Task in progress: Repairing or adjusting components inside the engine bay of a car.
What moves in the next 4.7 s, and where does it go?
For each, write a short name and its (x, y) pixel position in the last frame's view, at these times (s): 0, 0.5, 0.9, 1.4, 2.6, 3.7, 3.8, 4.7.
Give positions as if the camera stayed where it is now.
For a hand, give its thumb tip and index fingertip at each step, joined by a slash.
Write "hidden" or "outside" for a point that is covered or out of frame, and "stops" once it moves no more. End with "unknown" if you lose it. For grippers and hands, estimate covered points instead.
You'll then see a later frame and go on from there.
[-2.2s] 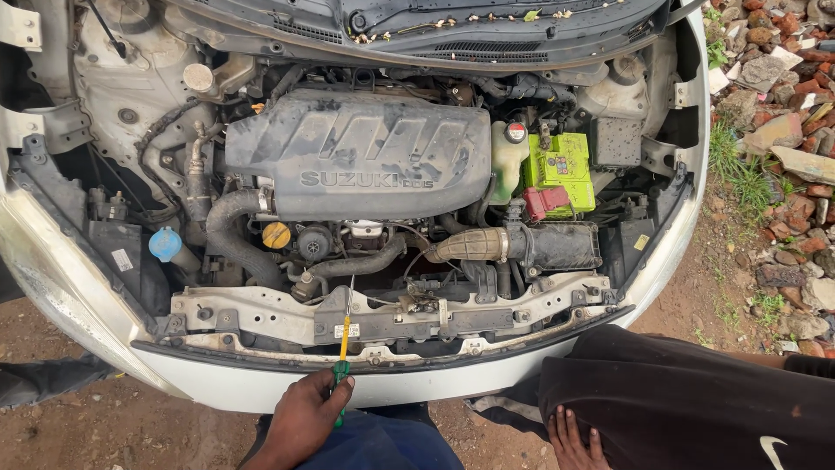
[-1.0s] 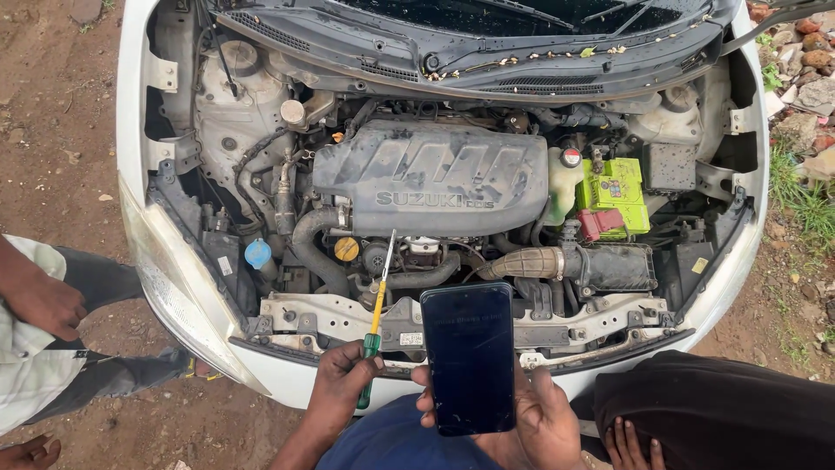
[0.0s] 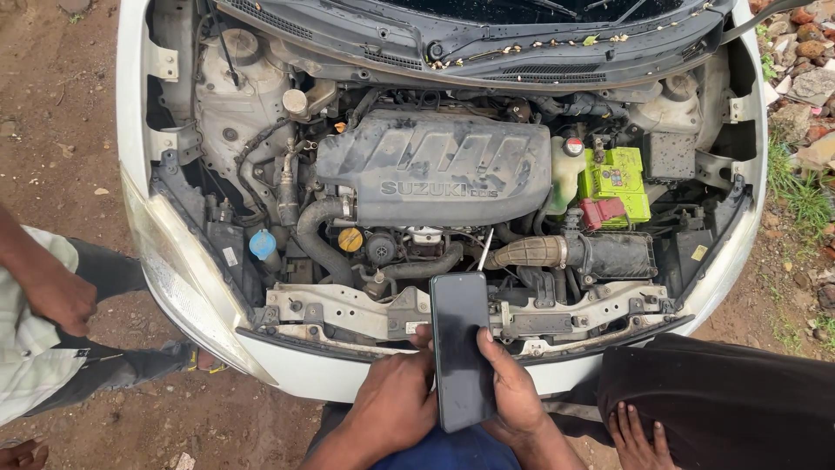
green and yellow screwdriver: (465, 317) (450, 322) (439, 326) (423, 331) (343, 354) (438, 325) (442, 323) (430, 298)
black smartphone: (463, 350) (465, 335) (491, 316) (522, 323) hidden hidden hidden hidden
left hand: (444, 377)/(428, 374) (457, 356)/(450, 371) (477, 336)/(493, 347) (513, 365)/(492, 368) (430, 339)/(402, 360) unknown
right hand: (490, 327)/(436, 320) (490, 321)/(450, 327) (507, 333)/(481, 326) (489, 318)/(456, 319) (380, 344)/(354, 357) (506, 312)/(451, 334) (506, 309)/(454, 332) (452, 297)/(431, 311)

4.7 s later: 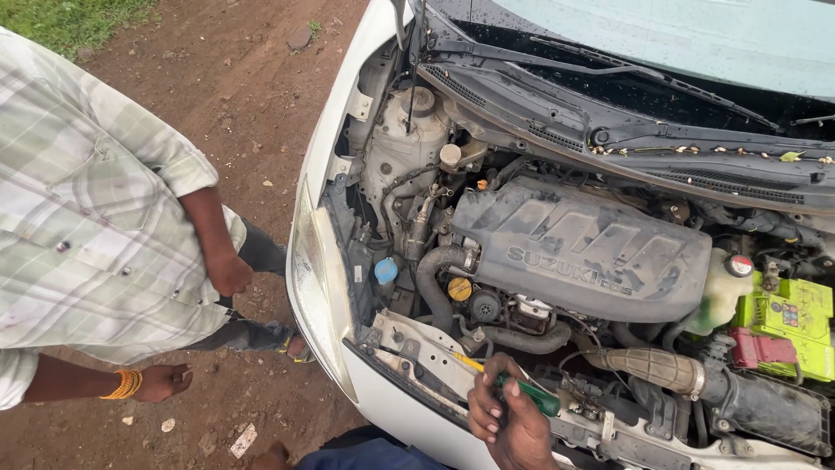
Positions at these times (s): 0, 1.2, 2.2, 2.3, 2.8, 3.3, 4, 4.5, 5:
green and yellow screwdriver: (491, 373) (364, 213) (393, 129) (393, 126) (385, 199) (536, 180) (542, 177) (539, 182) (543, 200)
right hand: (515, 382)/(487, 386) (326, 214)/(341, 214) (383, 125)/(393, 120) (383, 122)/(392, 116) (394, 177)/(389, 179) (507, 148)/(499, 159) (501, 154)/(504, 155) (501, 155)/(507, 149) (531, 174)/(534, 171)

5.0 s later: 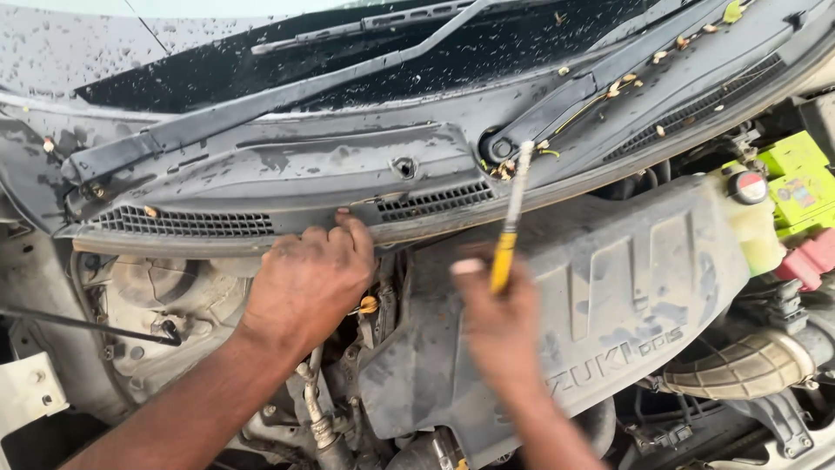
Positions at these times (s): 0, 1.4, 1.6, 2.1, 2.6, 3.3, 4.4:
green and yellow screwdriver: (502, 265) (635, 139) stops
left hand: (334, 247)/(337, 220) (364, 266)/(341, 212) (360, 260)/(347, 210) (350, 277)/(345, 292) (369, 263)/(380, 285) (383, 262)/(392, 281) (380, 259)/(393, 297)
right hand: (477, 270)/(473, 255) (453, 269)/(462, 232) (451, 269)/(455, 221) (458, 285)/(454, 223) (456, 275)/(451, 226) (461, 270)/(437, 214) (470, 257)/(435, 210)

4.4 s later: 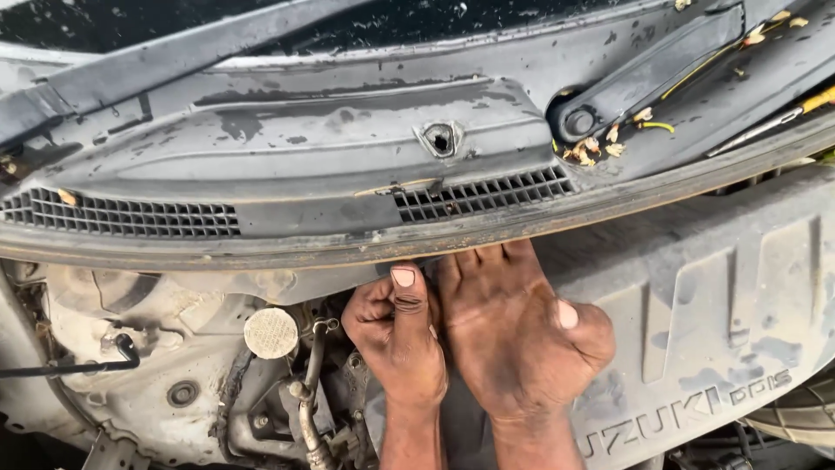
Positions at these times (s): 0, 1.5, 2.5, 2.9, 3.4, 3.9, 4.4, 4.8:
left hand: (404, 269)/(423, 319) (396, 270)/(418, 324) (381, 263)/(397, 259) (372, 277)/(390, 283) (388, 273)/(406, 297) (398, 280)/(420, 307) (410, 281)/(431, 307) (413, 279)/(434, 290)
right hand: (557, 295)/(492, 201) (531, 265)/(497, 205) (483, 286)/(474, 243) (502, 272)/(491, 232) (516, 279)/(486, 207) (489, 250)/(476, 216) (496, 265)/(484, 225) (506, 258)/(498, 219)

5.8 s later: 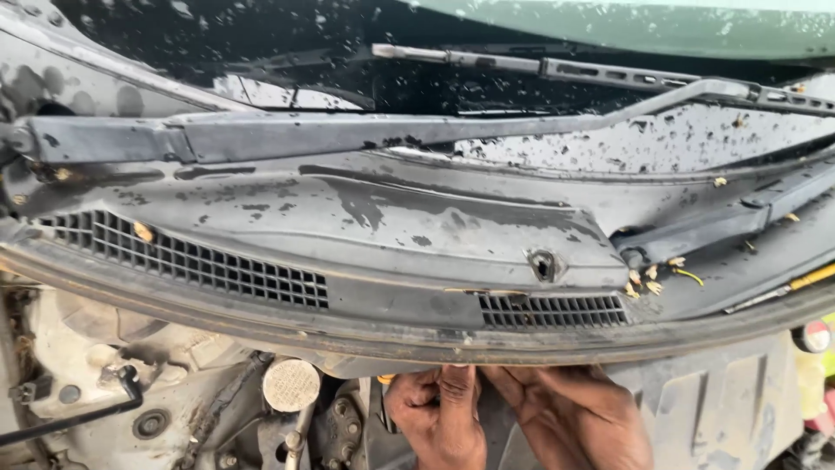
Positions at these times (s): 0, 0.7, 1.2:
left hand: (457, 353)/(470, 385) (447, 351)/(458, 396) (423, 341)/(441, 367)
right hand: (550, 352)/(527, 310) (550, 397)/(509, 314) (543, 397)/(501, 312)

